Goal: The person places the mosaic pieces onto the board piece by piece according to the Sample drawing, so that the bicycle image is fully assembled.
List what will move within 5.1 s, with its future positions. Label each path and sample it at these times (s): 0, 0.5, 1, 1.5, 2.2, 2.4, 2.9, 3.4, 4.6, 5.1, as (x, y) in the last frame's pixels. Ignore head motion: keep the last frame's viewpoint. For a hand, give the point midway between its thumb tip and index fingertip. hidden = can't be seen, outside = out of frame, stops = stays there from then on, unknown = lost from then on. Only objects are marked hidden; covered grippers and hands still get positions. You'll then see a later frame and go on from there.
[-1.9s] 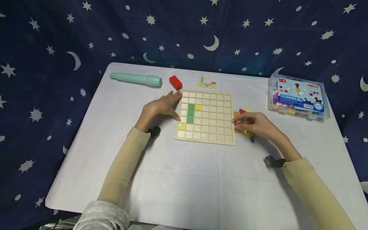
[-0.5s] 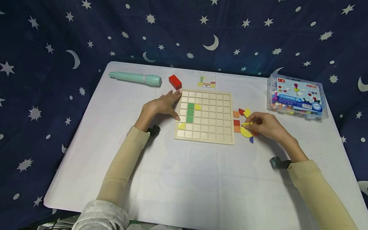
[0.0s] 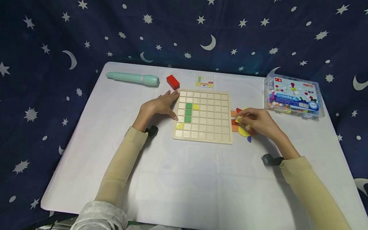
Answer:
yellow quarter-circle mosaic piece: (239, 119) (227, 119) (211, 118) (198, 121) (188, 125) stops
right hand: (240, 118) (227, 119) (211, 119) (199, 121) (189, 124) (188, 125) (187, 126) (190, 125) (232, 116) (244, 113)

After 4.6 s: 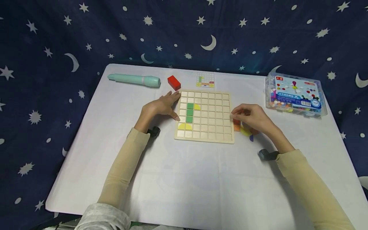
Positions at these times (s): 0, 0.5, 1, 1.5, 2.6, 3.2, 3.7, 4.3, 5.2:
yellow quarter-circle mosaic piece: (245, 113) (245, 113) (245, 113) (246, 113) (220, 113) (200, 115) (187, 122) (181, 133) (180, 132)
right hand: (234, 115) (245, 112) (249, 111) (249, 112) (220, 112) (200, 116) (187, 121) (180, 131) (180, 133)

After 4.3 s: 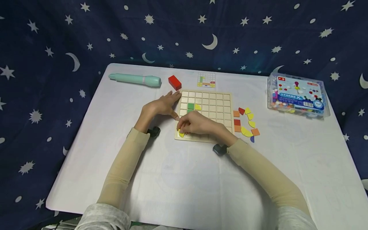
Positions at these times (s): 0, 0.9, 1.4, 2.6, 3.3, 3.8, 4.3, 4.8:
right hand: (180, 132) (180, 133) (181, 132) (196, 126) (223, 110) (243, 106) (249, 106) (250, 109)

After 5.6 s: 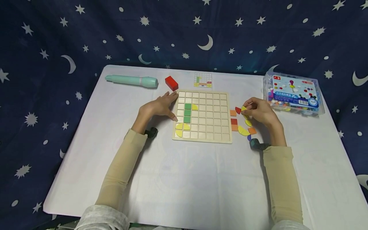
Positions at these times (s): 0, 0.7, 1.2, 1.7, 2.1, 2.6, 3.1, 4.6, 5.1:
yellow quarter-circle mosaic piece: (243, 109) (227, 109) (210, 114) (197, 123) (189, 131) (186, 134) stops
right hand: (245, 109) (229, 107) (213, 112) (198, 121) (191, 129) (187, 133) (187, 132) (239, 122) (236, 113)

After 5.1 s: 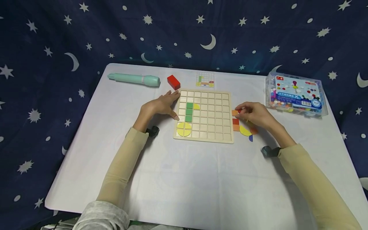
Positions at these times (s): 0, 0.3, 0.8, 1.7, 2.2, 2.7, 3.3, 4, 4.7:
orange square mosaic piece: (235, 112) (235, 113) (236, 114) (219, 113) (208, 117) (199, 123) (196, 126) stops
right hand: (238, 113) (238, 113) (238, 114) (222, 111) (212, 117) (202, 123) (197, 127) (197, 127) (217, 126)

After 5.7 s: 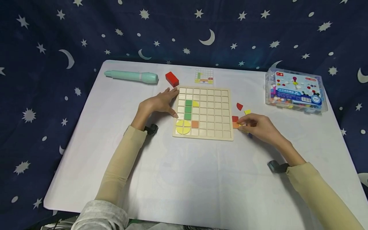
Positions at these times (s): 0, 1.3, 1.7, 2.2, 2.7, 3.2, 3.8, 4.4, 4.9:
orange square mosaic piece: (236, 125) (232, 122) (219, 121) (209, 124) (203, 124) stops
right hand: (241, 126) (234, 121) (223, 120) (214, 122) (208, 123) (204, 125) (211, 125) (242, 125) (255, 126)

